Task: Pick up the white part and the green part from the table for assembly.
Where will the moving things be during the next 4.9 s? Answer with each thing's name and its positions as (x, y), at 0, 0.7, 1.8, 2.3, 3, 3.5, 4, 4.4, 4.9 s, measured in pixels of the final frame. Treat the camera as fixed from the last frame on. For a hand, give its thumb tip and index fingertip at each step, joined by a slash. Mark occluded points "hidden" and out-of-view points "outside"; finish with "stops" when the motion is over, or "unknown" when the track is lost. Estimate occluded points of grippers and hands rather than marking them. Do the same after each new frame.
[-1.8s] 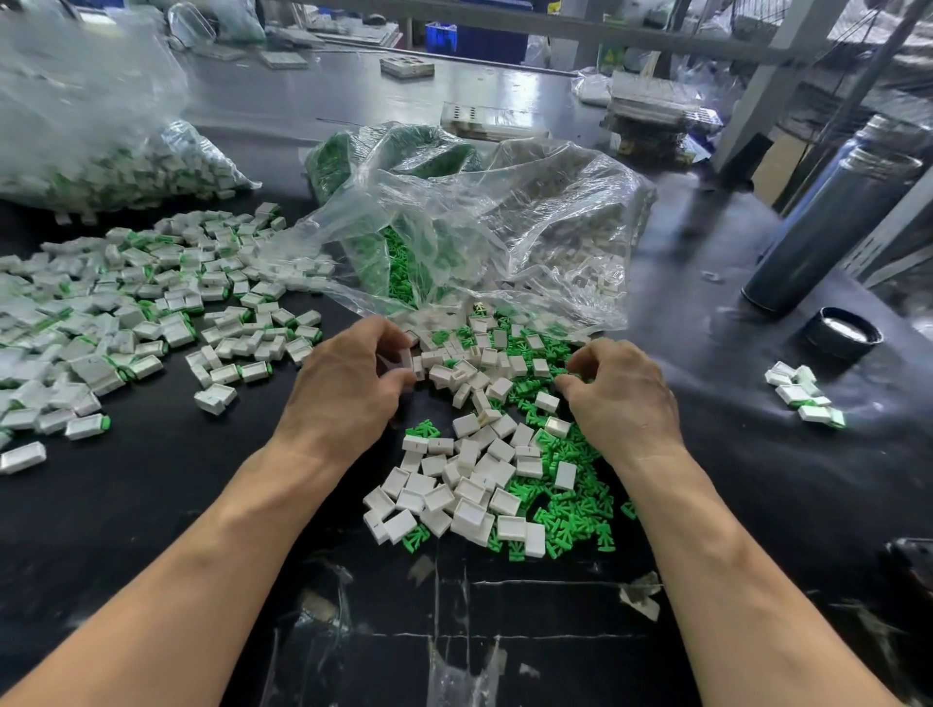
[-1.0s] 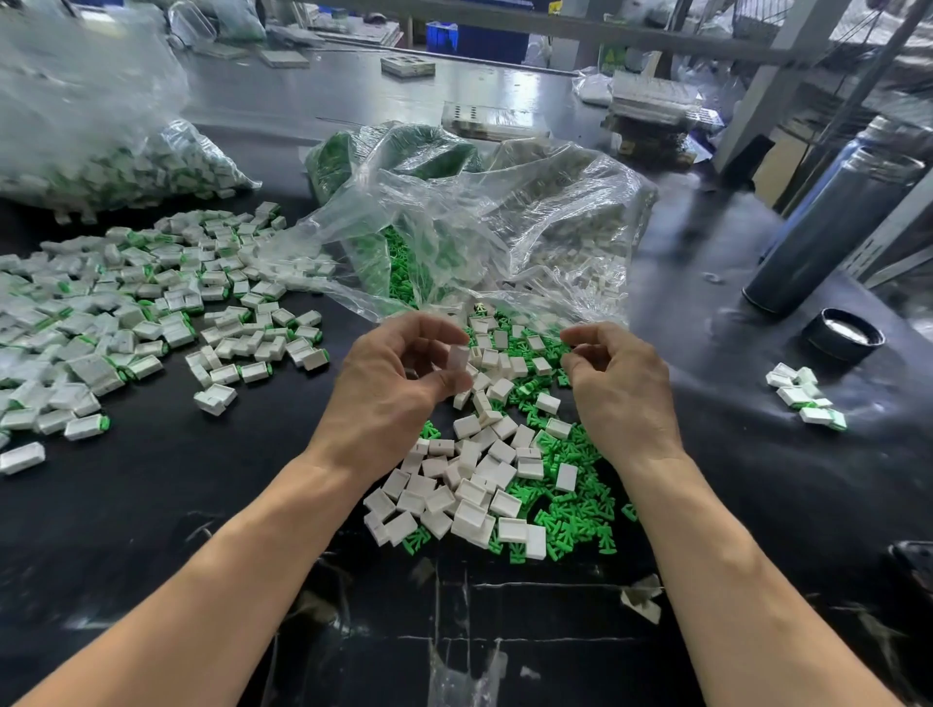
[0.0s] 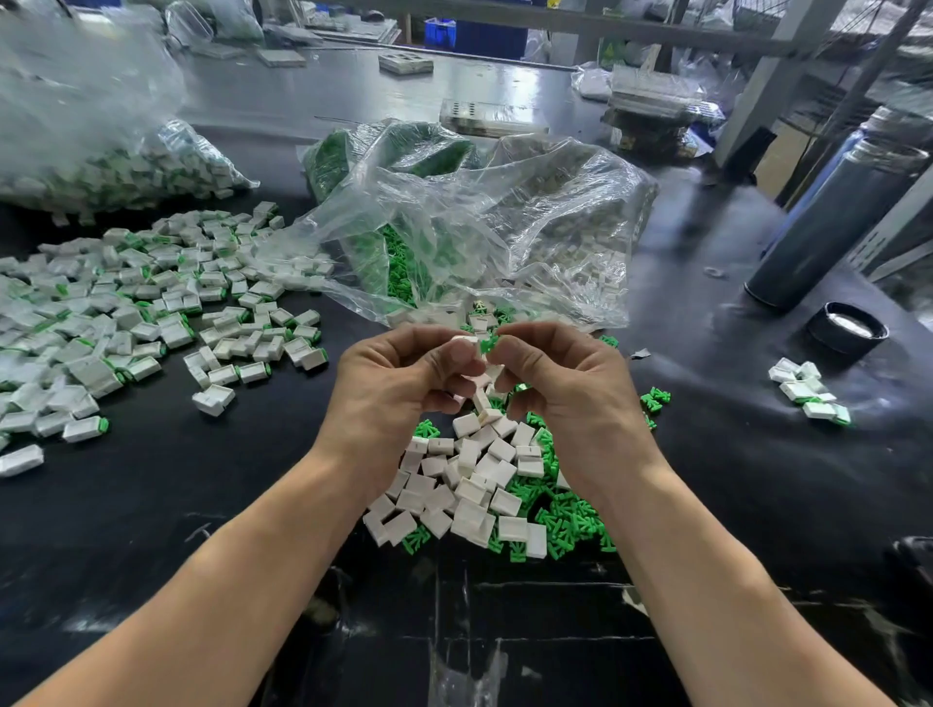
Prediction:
white plastic housing: (465, 344) (473, 355) (472, 357) (471, 352) (472, 355) (470, 359) (500, 373) (500, 369) hidden
green plastic insert: (487, 344) (490, 353) (487, 355) hidden hidden (479, 358) (511, 373) (506, 364) hidden
left hand: (467, 349)/(468, 346) (486, 367)/(479, 360) (481, 369)/(483, 365) (480, 365)/(480, 361) (481, 367)/(484, 364) (468, 367)/(476, 352) (506, 383)/(506, 370) (510, 373)/(510, 367) (500, 372)/(507, 371)
right hand: (498, 349)/(499, 344) (497, 353)/(497, 351) (490, 360)/(493, 360) (489, 361)/(491, 361) (488, 363)/(484, 363) (486, 363)/(483, 363) (517, 316)/(466, 389) (522, 320)/(465, 385) (521, 324)/(475, 400)

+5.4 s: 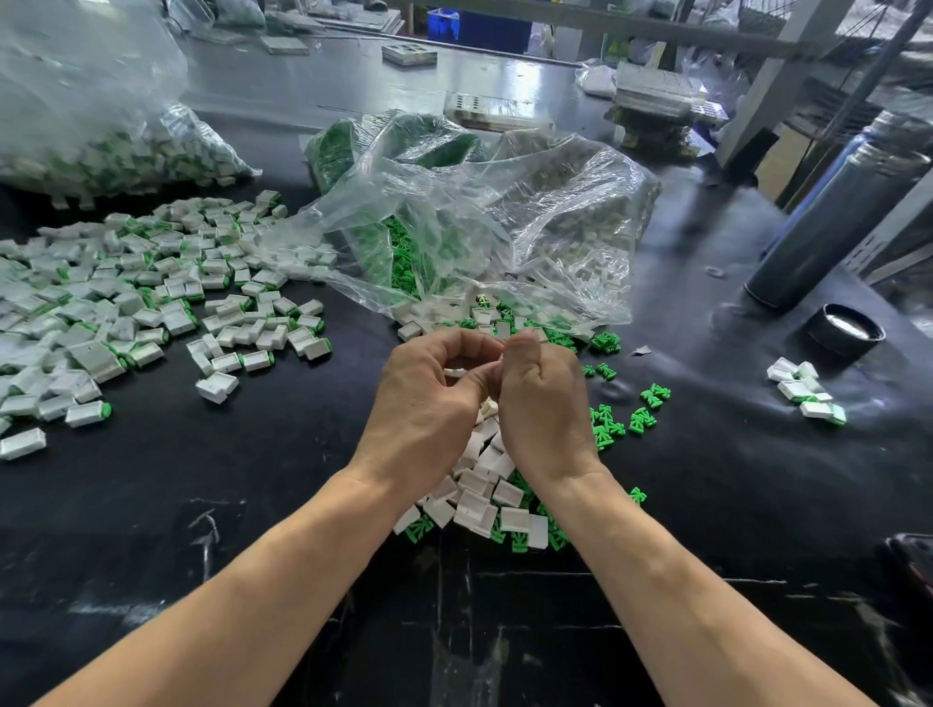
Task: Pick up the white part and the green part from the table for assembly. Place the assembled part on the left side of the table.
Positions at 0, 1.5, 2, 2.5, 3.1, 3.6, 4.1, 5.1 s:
white plastic housing: hidden (422, 360) (422, 360) (419, 357) (432, 327) (471, 353) (463, 336) (481, 344)
left hand: (506, 362)/(510, 360) (357, 342)/(357, 341) (383, 339)/(382, 320) (429, 366)/(426, 355) (435, 342)/(434, 305) (473, 361)/(481, 345) (465, 338)/(464, 316) (475, 343)/(477, 339)
right hand: (525, 321)/(493, 403) (590, 285)/(578, 381) (603, 347)/(585, 346) (596, 366)/(593, 359) (543, 336)/(553, 341) (508, 346)/(509, 341) (508, 347)/(505, 331) (492, 346)/(499, 331)

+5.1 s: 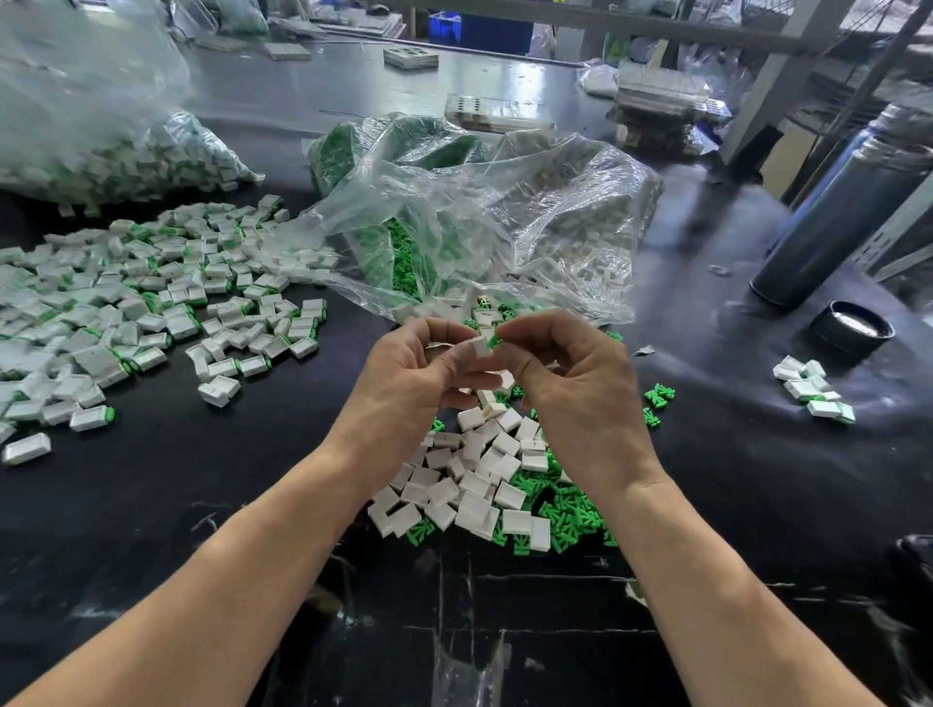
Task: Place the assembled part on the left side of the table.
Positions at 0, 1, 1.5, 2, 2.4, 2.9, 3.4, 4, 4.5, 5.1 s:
white plastic housing: (481, 346) (481, 351) (481, 359) (478, 370) (479, 349) (521, 365) (517, 364) (514, 363) (512, 358) (483, 338)
green plastic insert: (494, 341) (490, 351) (489, 359) (487, 367) (488, 349) (533, 364) (527, 363) (520, 363) (507, 351) (490, 337)
left hand: (475, 344)/(477, 340) (480, 357)/(483, 355) (469, 373)/(485, 363) (469, 380)/(487, 373) (473, 359)/(479, 351) (523, 375)/(524, 370) (523, 375)/(520, 372) (520, 373)/(514, 365) (523, 367)/(516, 360) (490, 349)/(482, 338)
right hand: (492, 347)/(499, 332) (493, 354)/(495, 351) (491, 366)/(486, 363) (491, 376)/(484, 379) (501, 347)/(492, 347) (536, 312)/(490, 384) (537, 317)/(471, 343) (530, 322)/(484, 381) (534, 316)/(470, 348) (557, 329)/(531, 319)

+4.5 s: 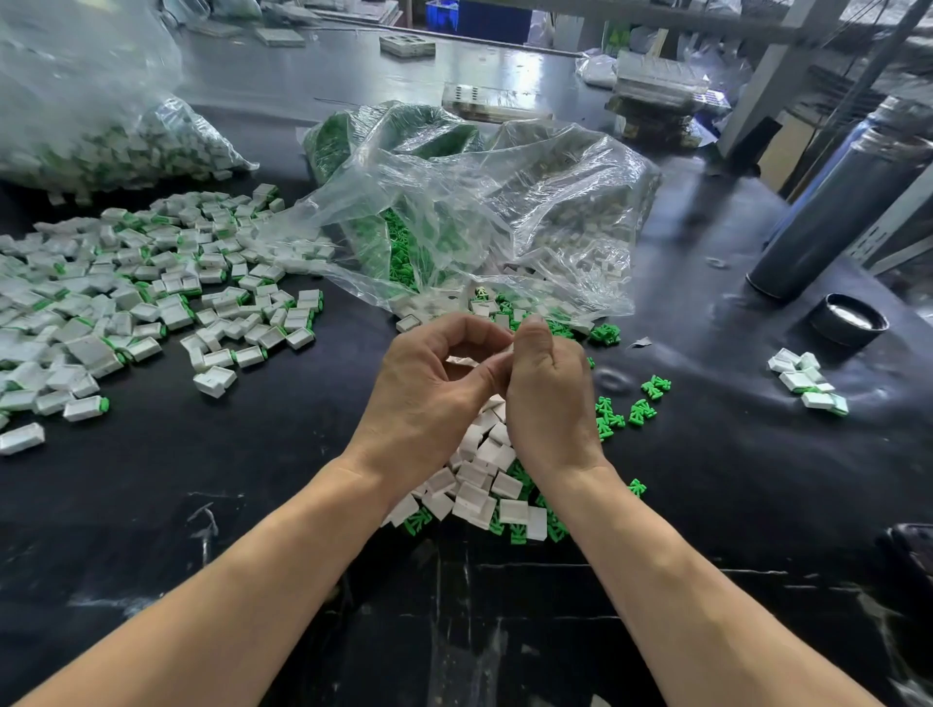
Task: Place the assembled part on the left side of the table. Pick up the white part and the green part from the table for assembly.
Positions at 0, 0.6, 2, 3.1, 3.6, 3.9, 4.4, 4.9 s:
white plastic housing: (510, 348) (481, 329) (301, 342) stops
green plastic insert: (505, 342) (488, 327) hidden hidden hidden hidden hidden hidden
white plastic housing: hidden hidden hidden (450, 377) (437, 361) (437, 360) (436, 357) (430, 351)
left hand: (522, 357)/(514, 350) (488, 339)/(480, 328) (498, 394)/(560, 321) (448, 379)/(449, 363) (438, 366)/(438, 352) (442, 362)/(439, 350) (441, 361)/(450, 336) (436, 359)/(437, 341)
right hand: (532, 307)/(468, 338) (555, 320)/(530, 310) (646, 273)/(533, 275) (528, 366)/(531, 359) (573, 341)/(573, 350) (575, 351)/(575, 366) (563, 359)/(569, 362) (564, 347)/(570, 355)

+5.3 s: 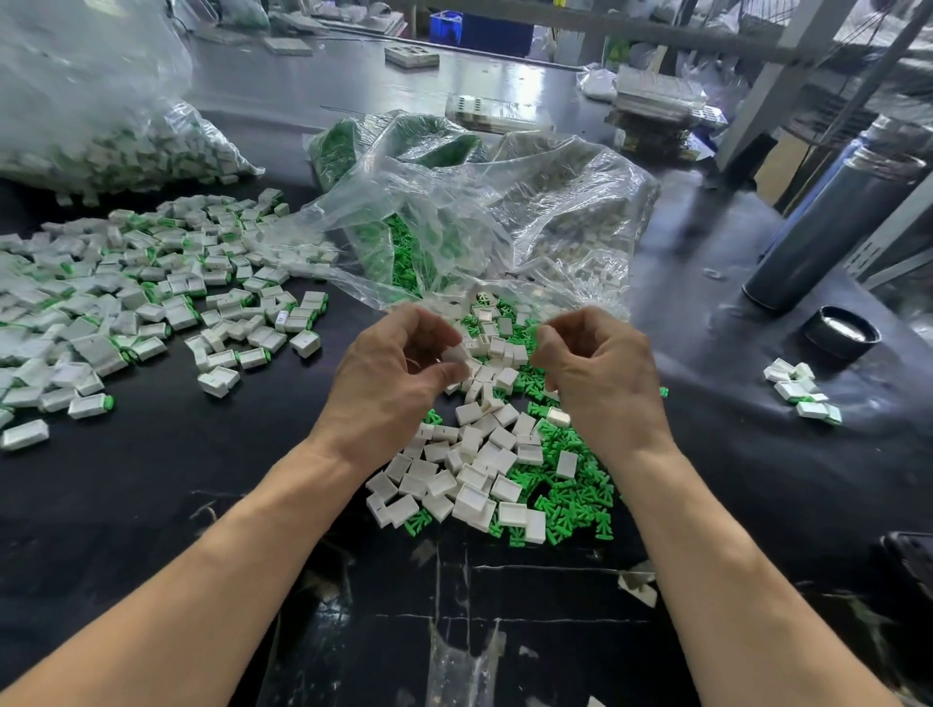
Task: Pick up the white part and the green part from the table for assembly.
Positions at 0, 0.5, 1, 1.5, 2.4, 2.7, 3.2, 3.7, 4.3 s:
white plastic housing: (453, 356) (471, 352) (466, 345) (464, 347) (471, 351) (491, 344) (512, 355) (511, 352) (506, 350)
green plastic insert: (535, 337) (487, 348) (482, 342) (477, 346) (498, 345) (506, 344) (524, 352) (519, 350) hidden
left hand: (465, 369)/(458, 344) (478, 362)/(475, 340) (471, 356)/(470, 334) (471, 354)/(470, 342) (473, 362)/(475, 346) (492, 352)/(488, 342) (515, 363)/(516, 355) (516, 358)/(517, 350) (514, 355)/(513, 350)
right hand: (540, 327)/(540, 336) (496, 339)/(493, 346) (487, 352)/(485, 334) (485, 354)/(482, 349) (487, 356)/(479, 351) (539, 299)/(486, 359) (532, 305)/(477, 370) (531, 318)/(472, 341) (527, 318)/(461, 332)

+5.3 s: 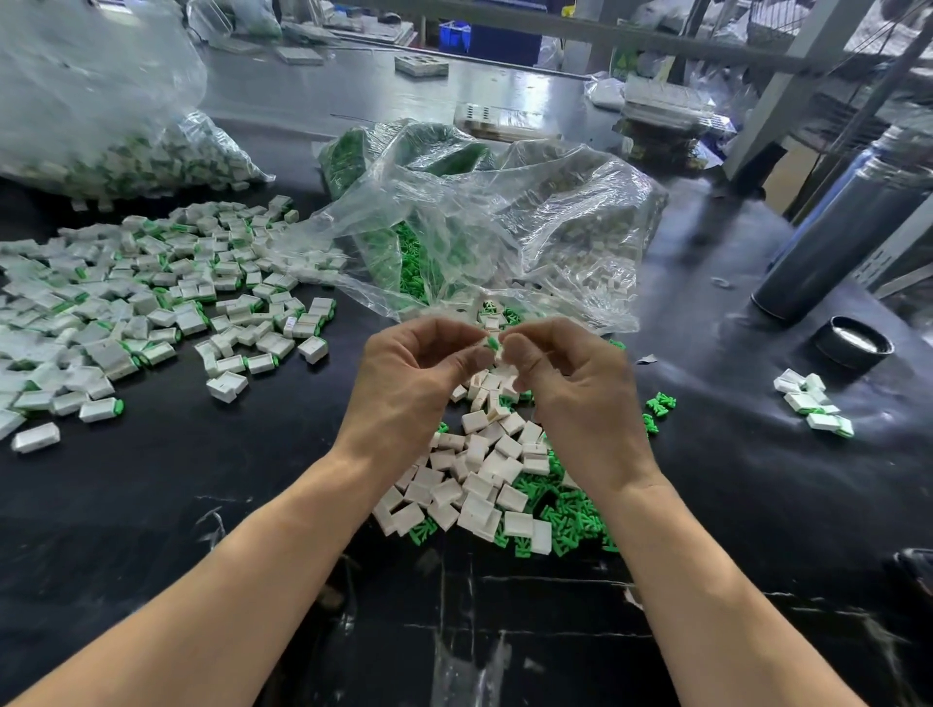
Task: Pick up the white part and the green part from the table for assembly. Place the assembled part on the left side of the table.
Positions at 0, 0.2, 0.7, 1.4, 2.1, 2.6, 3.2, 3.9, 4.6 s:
white plastic housing: (484, 344) (484, 347) (415, 336) (311, 327) hidden hidden hidden hidden hidden
green plastic insert: (493, 343) (493, 347) (412, 339) (319, 329) hidden hidden hidden hidden hidden
white plastic housing: hidden hidden (445, 374) (445, 374) (442, 375) (460, 333) (477, 347) (484, 356) (486, 362)
green plastic insert: hidden hidden hidden hidden hidden (533, 338) (505, 343) (505, 348) (496, 354)
left hand: (492, 354)/(488, 343) (490, 358)/(487, 347) (416, 344)/(416, 336) (334, 330)/(331, 315) (446, 385)/(446, 365) (467, 341)/(466, 332) (482, 361)/(481, 346) (485, 367)/(487, 354) (492, 371)/(490, 359)
right hand: (510, 335)/(503, 338) (500, 349)/(495, 350) (548, 322)/(536, 347) (567, 360)/(572, 372) (535, 383)/(551, 383) (540, 342)/(537, 332) (500, 356)/(505, 325) (506, 350)/(512, 339) (503, 346)/(509, 342)

